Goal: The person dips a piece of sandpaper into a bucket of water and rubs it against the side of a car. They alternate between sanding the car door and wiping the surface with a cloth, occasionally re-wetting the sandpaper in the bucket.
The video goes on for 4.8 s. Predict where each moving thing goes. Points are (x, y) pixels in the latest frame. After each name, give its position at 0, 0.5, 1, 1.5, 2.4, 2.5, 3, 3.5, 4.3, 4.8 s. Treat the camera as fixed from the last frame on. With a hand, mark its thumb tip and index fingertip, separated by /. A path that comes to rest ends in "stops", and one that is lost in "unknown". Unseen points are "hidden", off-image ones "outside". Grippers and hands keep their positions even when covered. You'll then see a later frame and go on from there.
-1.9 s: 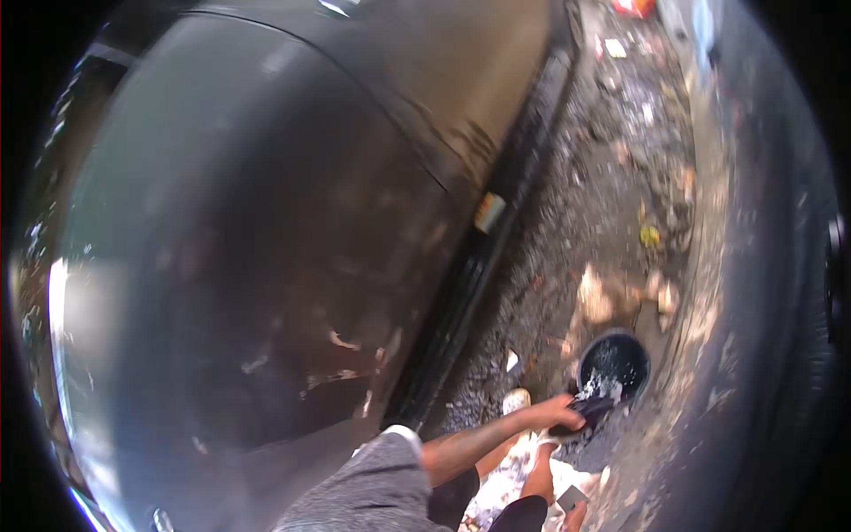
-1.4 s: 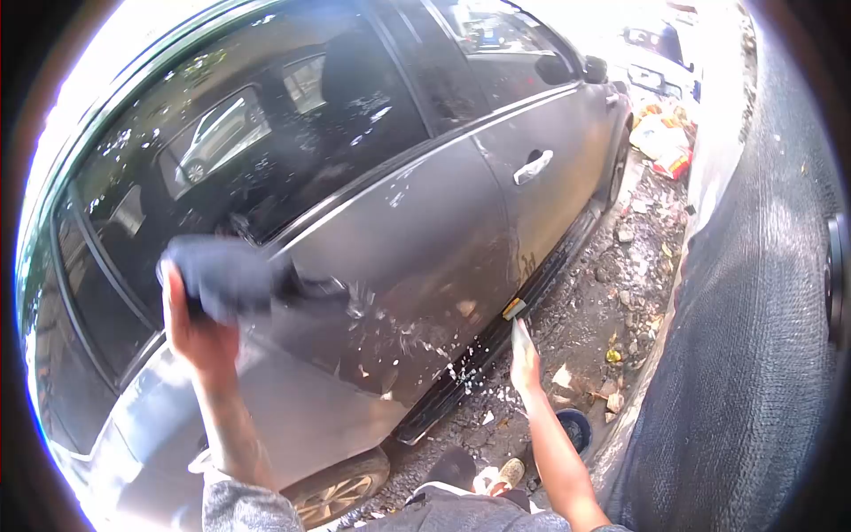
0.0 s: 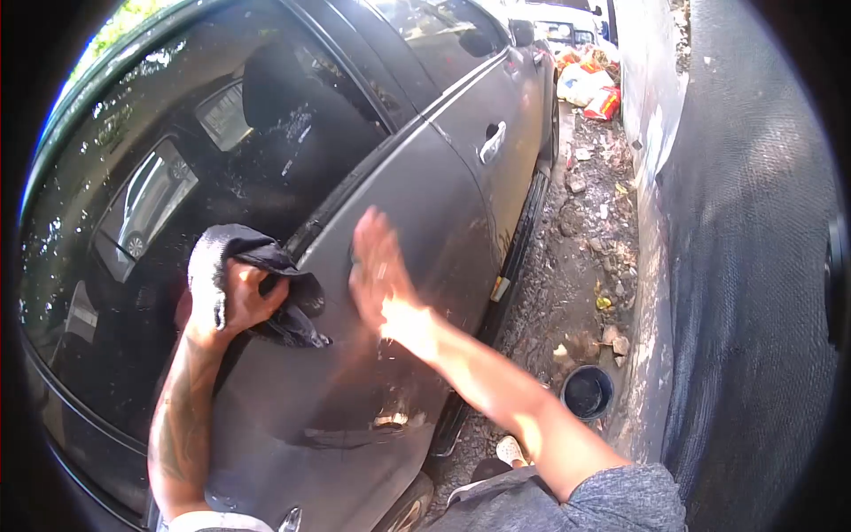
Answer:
dark gray cloth: (250, 266) (270, 261) (286, 255) (280, 260) (280, 257) (280, 260) (281, 260) (278, 264) (275, 261) (254, 274)
gray-green piece of sandpaper: (359, 259) (419, 193) hidden hidden (459, 234) (428, 295) (466, 245) (456, 285) (451, 312) (464, 269)
left hand: (278, 278)/(280, 259) (269, 260)/(278, 239) (313, 311)/(303, 252) (297, 279)/(292, 259) (305, 282)/(299, 258) (307, 284)/(300, 261) (302, 286)/(295, 258) (300, 287)/(290, 261) (297, 284)/(296, 266) (256, 287)/(260, 267)
right hand: (368, 243)/(378, 200) (397, 211)/(413, 179) (389, 310)/(403, 267) (420, 304)/(424, 270) (425, 285)/(439, 243) (425, 295)/(436, 255) (459, 248)/(458, 233) (444, 292)/(456, 269) (450, 297)/(464, 281) (449, 272)/(467, 257)

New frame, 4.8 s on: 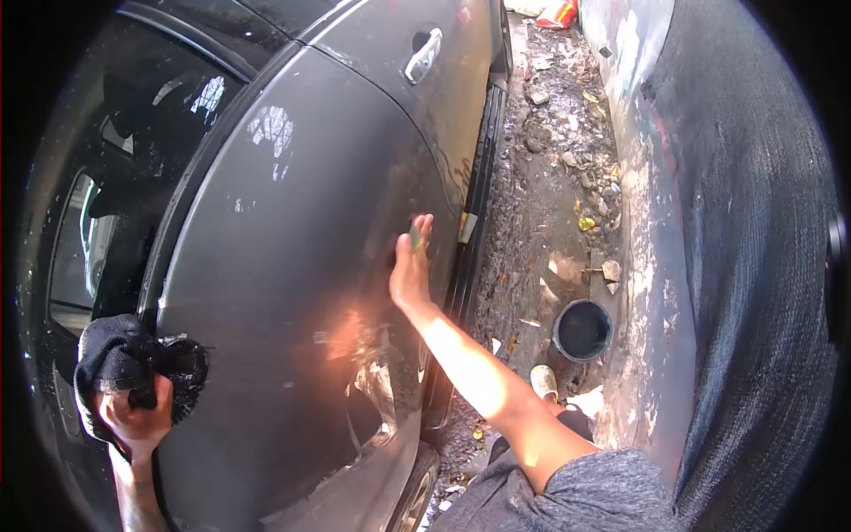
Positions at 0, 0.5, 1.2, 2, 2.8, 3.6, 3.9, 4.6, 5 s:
gray-green piece of sandpaper: (415, 237) (404, 318) (407, 314) (402, 347) (418, 317) (432, 296) (416, 344) (424, 337) (419, 343)
left hand: (148, 372)/(136, 353) (145, 372)/(123, 352) (139, 379)/(115, 363) (151, 373)/(136, 354) (254, 346)/(243, 311) (426, 290)/(427, 270) (422, 301)/(424, 281) (410, 308)/(418, 289) (412, 304)/(422, 287)
right hand: (394, 248)/(416, 218) (393, 310)/(408, 273) (396, 316)/(410, 273) (393, 333)/(411, 298) (416, 313)/(426, 283) (430, 297)/(434, 268) (416, 335)/(424, 303) (419, 345)/(423, 312) (413, 351)/(422, 318)

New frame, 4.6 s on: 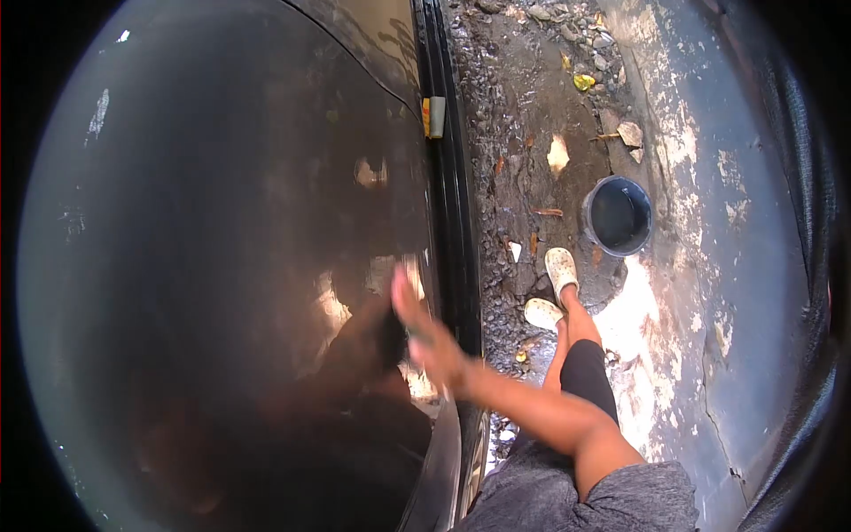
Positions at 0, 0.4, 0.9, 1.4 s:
gray-green piece of sandpaper: (414, 332) (409, 344) (405, 422) hidden
right hand: (411, 348)/(399, 289) (405, 362)/(400, 300) (398, 413)/(387, 355) (395, 377)/(395, 309)

